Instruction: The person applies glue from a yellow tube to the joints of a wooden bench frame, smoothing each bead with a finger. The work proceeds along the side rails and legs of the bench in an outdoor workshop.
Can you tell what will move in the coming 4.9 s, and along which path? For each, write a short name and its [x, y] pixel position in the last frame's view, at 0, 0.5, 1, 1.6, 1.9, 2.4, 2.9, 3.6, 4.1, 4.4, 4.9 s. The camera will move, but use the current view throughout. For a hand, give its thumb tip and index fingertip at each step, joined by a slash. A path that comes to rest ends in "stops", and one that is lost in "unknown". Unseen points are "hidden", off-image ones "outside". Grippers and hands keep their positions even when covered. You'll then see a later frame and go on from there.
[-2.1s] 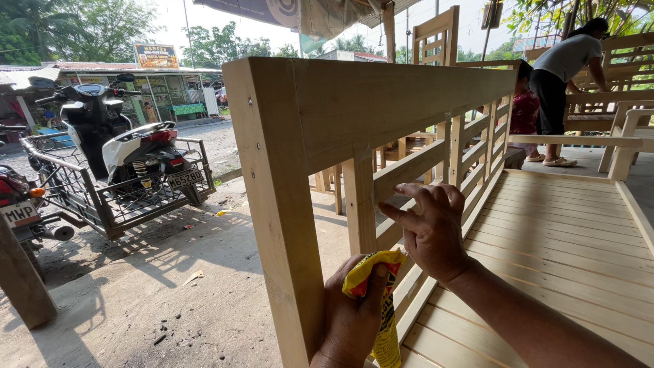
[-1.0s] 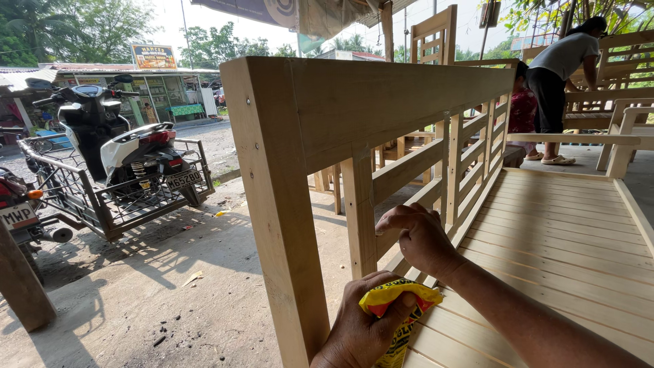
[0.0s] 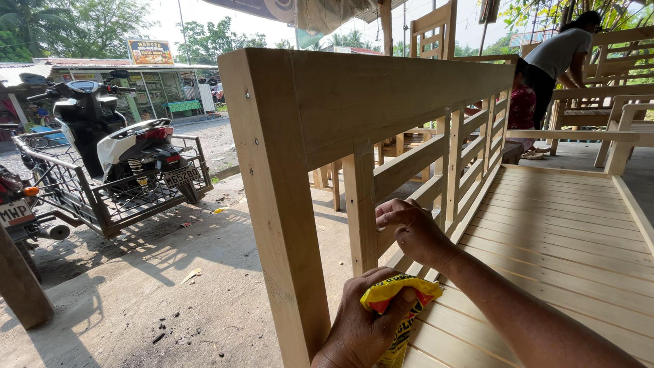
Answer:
yellow wood glue tube: [401, 304] [401, 301] [400, 301] [383, 293] [356, 317] [357, 316] [357, 314] [358, 313] [358, 314] [358, 311] [359, 307]
left hand: [418, 286]/[413, 286] [418, 287]/[411, 287] [417, 290]/[412, 286] [392, 288]/[387, 283] [361, 302]/[359, 285] [363, 303]/[361, 287] [364, 303]/[360, 287] [365, 304]/[361, 287] [365, 303]/[361, 288] [364, 303]/[360, 288] [369, 301]/[367, 282]
right hand: [403, 231]/[378, 227] [407, 236]/[379, 232] [395, 235]/[371, 229] [409, 255]/[375, 231] [414, 268]/[375, 234] [403, 271]/[380, 236] [407, 278]/[379, 247] [404, 288]/[380, 266] [402, 282]/[385, 246] [402, 285]/[377, 260] [398, 270]/[385, 267]

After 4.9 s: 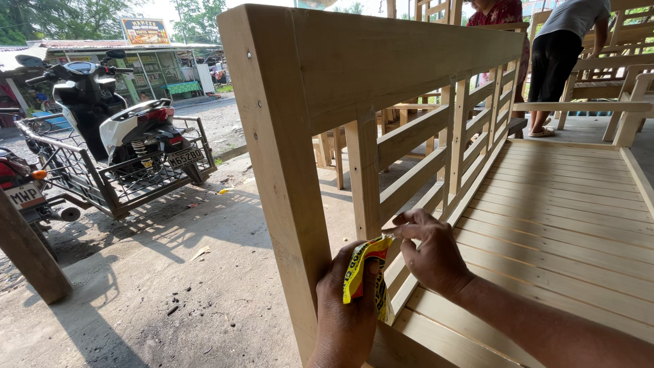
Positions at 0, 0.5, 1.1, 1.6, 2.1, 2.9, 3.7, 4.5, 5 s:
yellow wood glue tube: [364, 268] [358, 272] [359, 274] [362, 271] [361, 270] [364, 268] [370, 258] stops
left hand: [373, 262]/[371, 245] [379, 262]/[378, 254] [376, 264]/[372, 261] [376, 263]/[375, 256] [375, 262]/[372, 255] [378, 258]/[380, 252] [379, 256]/[375, 239] stops
right hand: [401, 236]/[389, 234] [414, 238]/[390, 232] [415, 260]/[390, 255] [424, 249]/[412, 248] [407, 256]/[383, 235] [400, 270]/[380, 257] [403, 273]/[381, 245] [408, 305]/[383, 248] [401, 301]/[386, 255]

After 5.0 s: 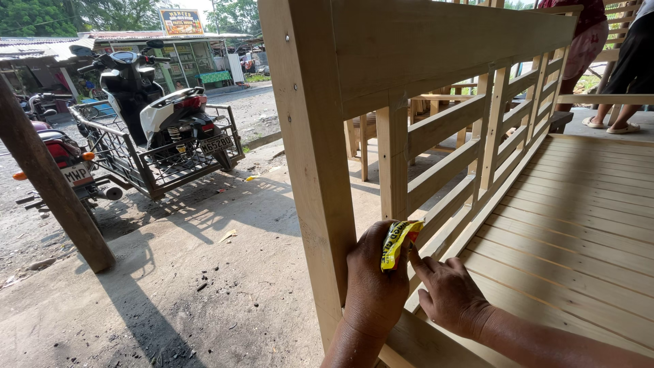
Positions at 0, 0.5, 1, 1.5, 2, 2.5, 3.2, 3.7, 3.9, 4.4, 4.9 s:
right hand: [425, 291]/[411, 245] [424, 305]/[408, 260] [422, 300]/[416, 255] [415, 289]/[411, 254] [418, 301]/[413, 252] [422, 307]/[415, 263] [403, 307]/[410, 253] [405, 301]/[403, 258] [411, 297]/[408, 286] [420, 287]/[410, 268] [442, 239]/[423, 228]

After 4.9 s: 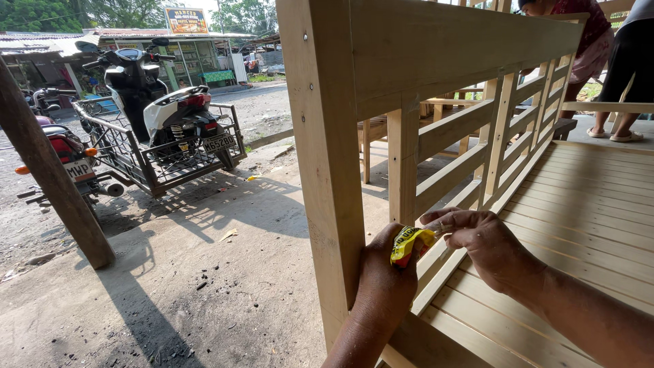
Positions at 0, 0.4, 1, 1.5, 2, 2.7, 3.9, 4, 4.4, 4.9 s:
yellow wood glue tube: [409, 244] [409, 245] [409, 243] [408, 234] [402, 243] [415, 265] [412, 256] stops
left hand: [417, 247]/[414, 241] [413, 247]/[411, 246] [408, 247]/[411, 237] [410, 233]/[417, 224] [411, 236]/[420, 228] [415, 264]/[415, 231] [412, 260]/[417, 231] [413, 260]/[417, 233] [408, 262]/[415, 231] [411, 275]/[414, 235]
right hand: [451, 244]/[431, 232] [450, 246]/[432, 238] [489, 275]/[467, 273] [472, 249]/[467, 201] outside/[455, 344] [433, 310]/[417, 294] [410, 302]/[412, 276] [413, 306]/[415, 271] [406, 307]/[408, 278] [403, 305]/[410, 277]

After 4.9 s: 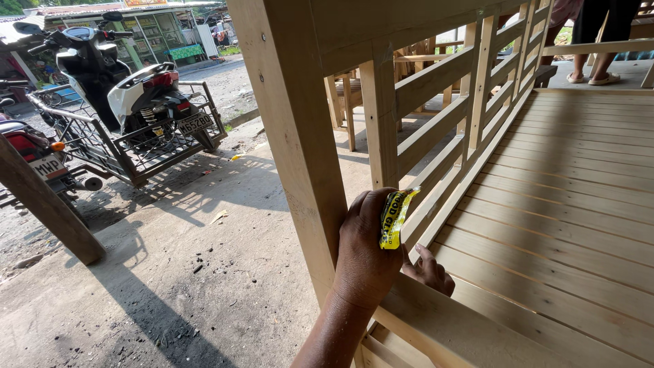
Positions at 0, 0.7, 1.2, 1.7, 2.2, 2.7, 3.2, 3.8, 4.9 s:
left hand: [395, 235]/[395, 194] [393, 221]/[396, 190] [392, 218]/[398, 190] [395, 217]/[398, 188] [396, 216]/[397, 189] [390, 220]/[397, 189] [396, 219]/[397, 190] stops
right hand: [391, 265]/[396, 237] [393, 259]/[409, 238] [398, 251]/[414, 239] [396, 265]/[406, 231] [389, 260]/[396, 231] [390, 263]/[409, 256] [393, 263]/[409, 249] [411, 277]/[402, 264] [389, 275]/[389, 268]

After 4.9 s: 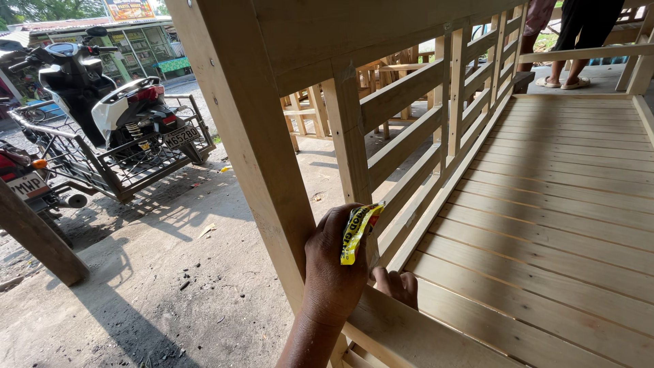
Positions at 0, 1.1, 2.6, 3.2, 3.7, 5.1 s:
yellow wood glue tube: [358, 232] [364, 229] [363, 231] [361, 229] [358, 229] [149, 318]
left hand: [360, 232]/[364, 208] [381, 225]/[373, 222] [371, 228]/[375, 218] [372, 225]/[371, 217] [372, 225]/[372, 214] [137, 295]/[161, 274]
right hand: [365, 288]/[365, 282] [409, 247]/[402, 223] [371, 280]/[375, 273] [372, 282]/[377, 283] [373, 292]/[377, 292] [341, 352]/[344, 305]

